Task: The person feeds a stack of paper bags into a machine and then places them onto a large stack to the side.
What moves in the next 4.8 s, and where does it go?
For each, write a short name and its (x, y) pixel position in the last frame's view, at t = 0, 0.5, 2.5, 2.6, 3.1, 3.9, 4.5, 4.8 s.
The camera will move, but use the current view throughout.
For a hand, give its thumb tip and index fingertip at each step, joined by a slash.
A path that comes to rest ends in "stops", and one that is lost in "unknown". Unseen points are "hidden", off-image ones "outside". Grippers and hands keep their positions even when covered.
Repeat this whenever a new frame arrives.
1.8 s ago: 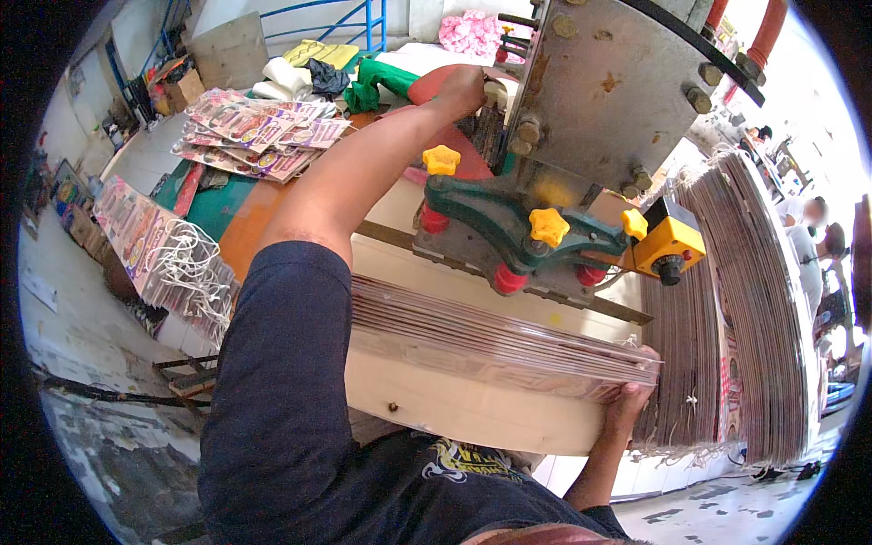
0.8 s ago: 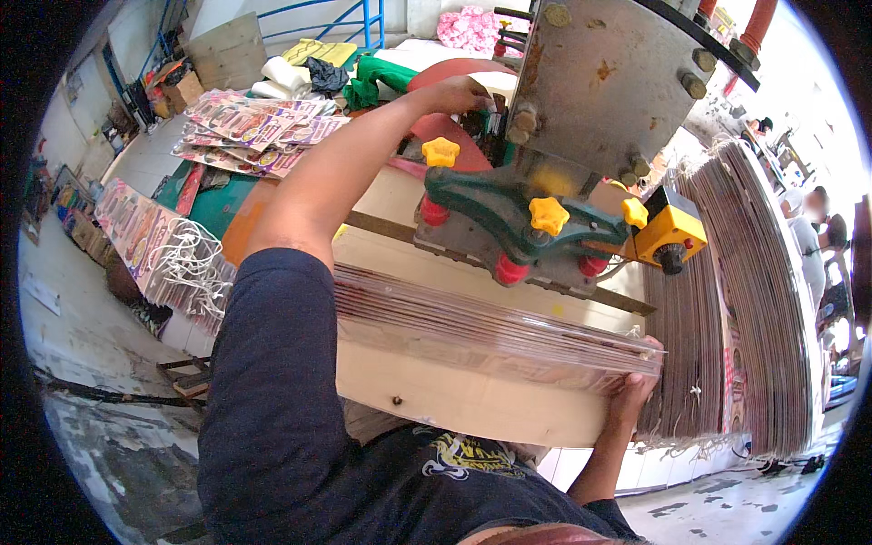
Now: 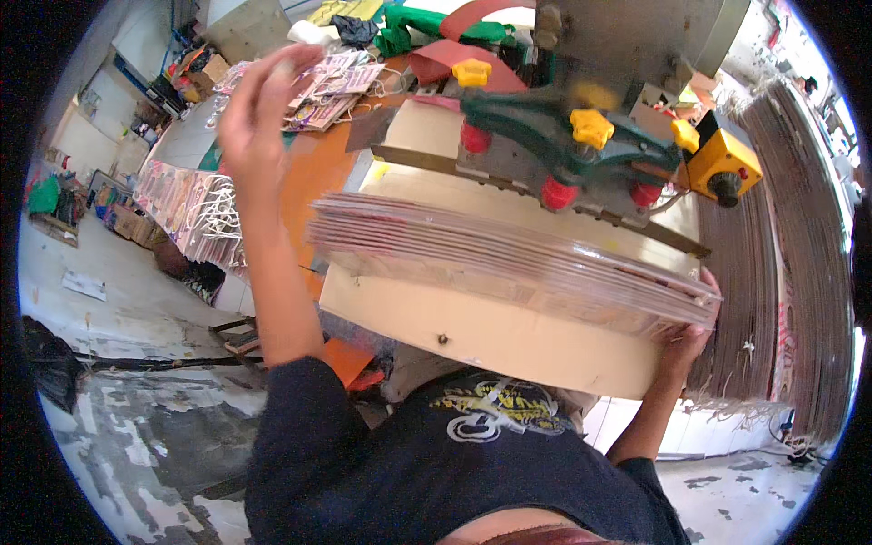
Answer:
stack of printed paper bags: (515, 264) (550, 265) (561, 252) (560, 252) (539, 263) (526, 258) (550, 259) (574, 263)
left hand: (276, 71)/(298, 51) (275, 249)/(284, 192) (316, 194)/(325, 166) (314, 196)/(324, 167) (277, 225)/(316, 179) (280, 233)/(322, 208) (280, 237)/(312, 214) (280, 231)/(322, 213)
right hand: (697, 329)/(703, 271) (711, 325)/(706, 267) (671, 323)/(709, 285) (677, 322)/(713, 287) (743, 318)/(729, 283) (748, 307)/(717, 266) (735, 323)/(705, 271) (711, 334)/(720, 294)

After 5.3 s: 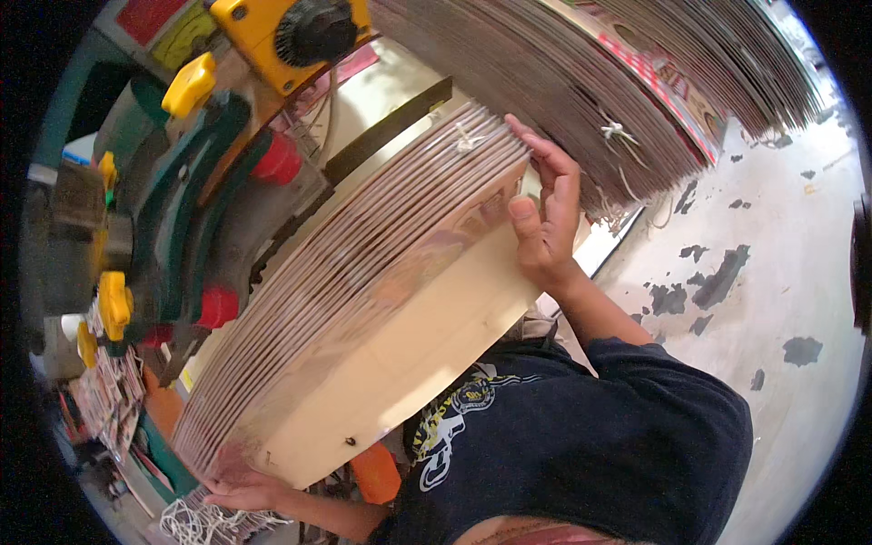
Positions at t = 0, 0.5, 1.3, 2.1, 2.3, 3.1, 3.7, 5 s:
stack of printed paper bags: (341, 279) (344, 278) (319, 298) (263, 361) (263, 363) (264, 364) (265, 359) (365, 287)
left hand: (204, 500)/(195, 456) (210, 492)/(203, 450) (219, 504)/(206, 474) (228, 493)/(206, 466) (227, 493)/(209, 469) (223, 493)/(197, 465) (224, 494)/(200, 465) (213, 486)/(193, 480)
right hand: (513, 201)/(533, 137) (528, 192)/(541, 147) (552, 197)/(570, 160) (569, 151)/(571, 132) (566, 155)/(568, 136) (570, 160)/(574, 137) (570, 158)/(572, 134) (560, 213)/(548, 128)

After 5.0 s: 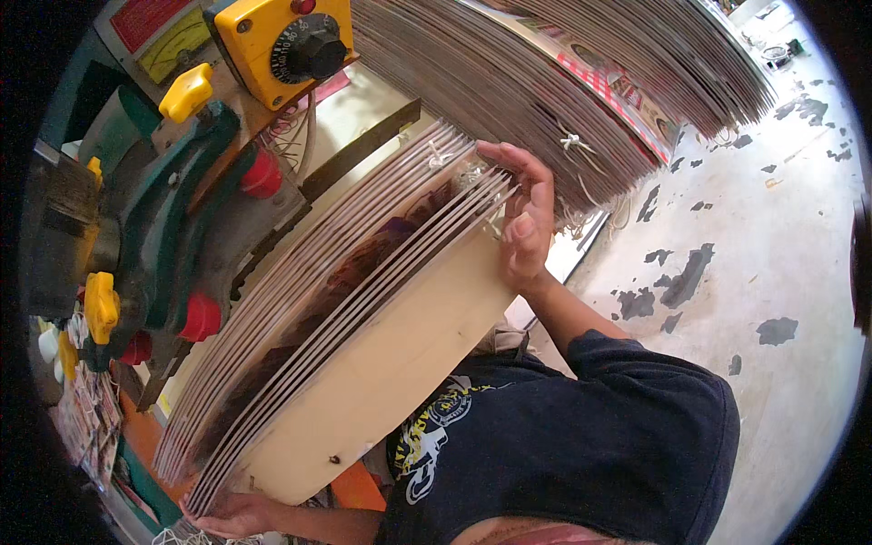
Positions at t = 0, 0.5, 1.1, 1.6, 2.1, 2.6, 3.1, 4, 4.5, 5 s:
right hand: (524, 221)/(509, 144) (514, 224)/(482, 143) (519, 224)/(497, 151) (518, 228)/(499, 158) (515, 217)/(483, 144) (508, 217)/(479, 154) (516, 213)/(484, 158) (506, 225)/(475, 140) (510, 222)/(471, 144) (511, 219)/(471, 151)

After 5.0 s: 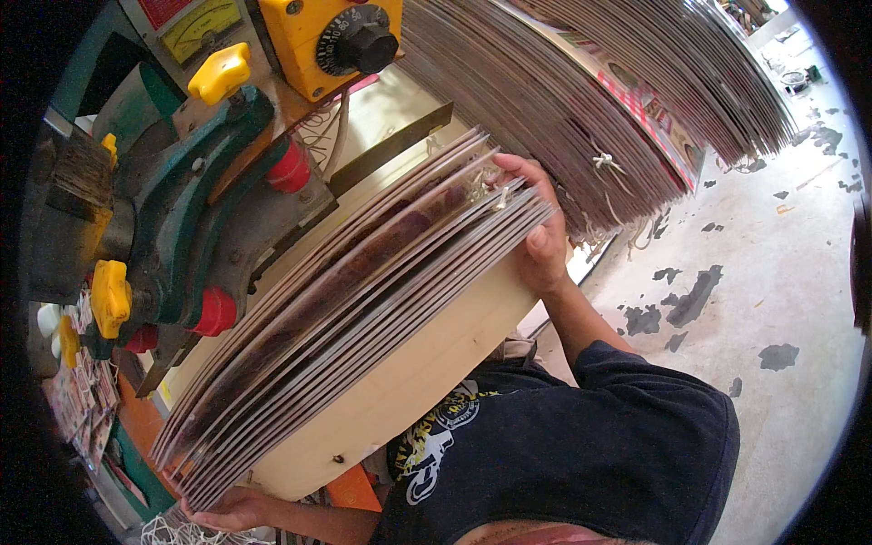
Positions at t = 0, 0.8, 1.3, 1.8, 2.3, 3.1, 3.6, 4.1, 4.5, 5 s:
stack of printed paper bags: (365, 319) (365, 328) (342, 395) (305, 375) (344, 381) (369, 373) (369, 388) (401, 436) (436, 504) (355, 413)
left hand: (197, 514)/(181, 493) (202, 519)/(178, 479) (218, 538)/(204, 488) (213, 538)/(179, 470) (207, 532)/(191, 480) (204, 528)/(205, 482) (209, 536)/(210, 488) outside/(220, 506) outside/(233, 513) (181, 521)/(191, 482)
right hand: (539, 234)/(499, 161) (547, 231)/(493, 178) (580, 235)/(513, 191) (590, 215)/(510, 157) (583, 229)/(499, 177) (559, 257)/(495, 200) (576, 246)/(496, 201) (602, 269)/(545, 234) (609, 291)/(549, 256) (580, 163)/(517, 167)

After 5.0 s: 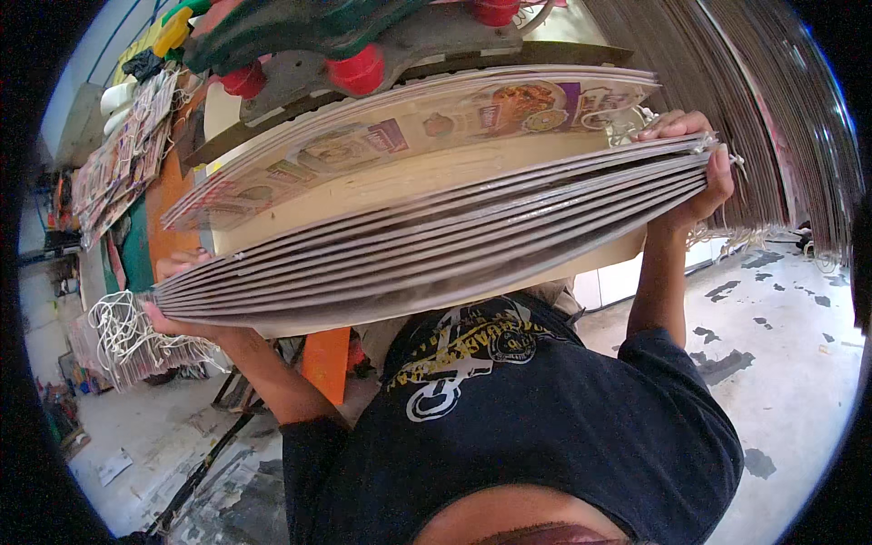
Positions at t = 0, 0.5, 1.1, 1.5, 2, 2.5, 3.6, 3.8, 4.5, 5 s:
stack of printed paper bags: (436, 243) (431, 218) (473, 214) (469, 214) (468, 210) (471, 207) (457, 210) (455, 197) (462, 188) (444, 200)
left hand: (149, 305)/(186, 269) (162, 309)/(198, 264) (165, 304)/(195, 261) (165, 305)/(190, 263) (165, 305)/(196, 263) (164, 304)/(196, 261) (193, 281)/(196, 269) (168, 302)/(200, 269) (193, 269)/(182, 259) (172, 295)/(201, 252)
right hand: (719, 154)/(668, 129) (703, 161)/(644, 132) (688, 159)/(635, 134) (687, 165)/(632, 136) (689, 165)/(633, 136) (691, 166)/(636, 136) (687, 173)/(633, 137) (683, 168)/(627, 133) (679, 167)/(621, 132) (682, 173)/(628, 137)

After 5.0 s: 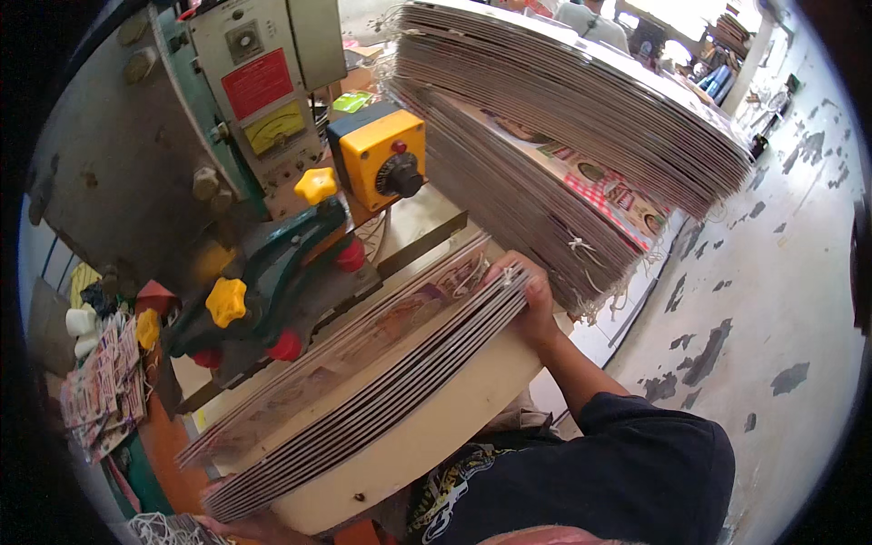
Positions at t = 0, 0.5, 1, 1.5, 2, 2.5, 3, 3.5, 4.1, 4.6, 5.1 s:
stack of printed paper bags: (381, 402) (378, 403) (388, 397) (388, 398) (383, 401) (365, 423) (333, 432) (333, 429) (333, 422) (339, 417) (356, 402)
left hand: (200, 516)/(214, 482) (201, 517)/(216, 487) (200, 525)/(213, 483) (197, 516)/(213, 478) (193, 514)/(214, 484) (209, 530)/(222, 498) (211, 521)/(229, 481) (211, 510)/(230, 478) (211, 507)/(230, 475) (199, 502)/(208, 467) (194, 506)/(201, 469)
right hand: (538, 285)/(494, 278) (535, 282)/(496, 277) (535, 284)/(495, 277) (534, 283)/(490, 278) (534, 284)/(493, 279) (549, 267)/(505, 271) (554, 249)/(514, 252) (557, 243)/(516, 242) (561, 236)/(517, 237) (551, 243)/(508, 241) (536, 253)/(499, 252)

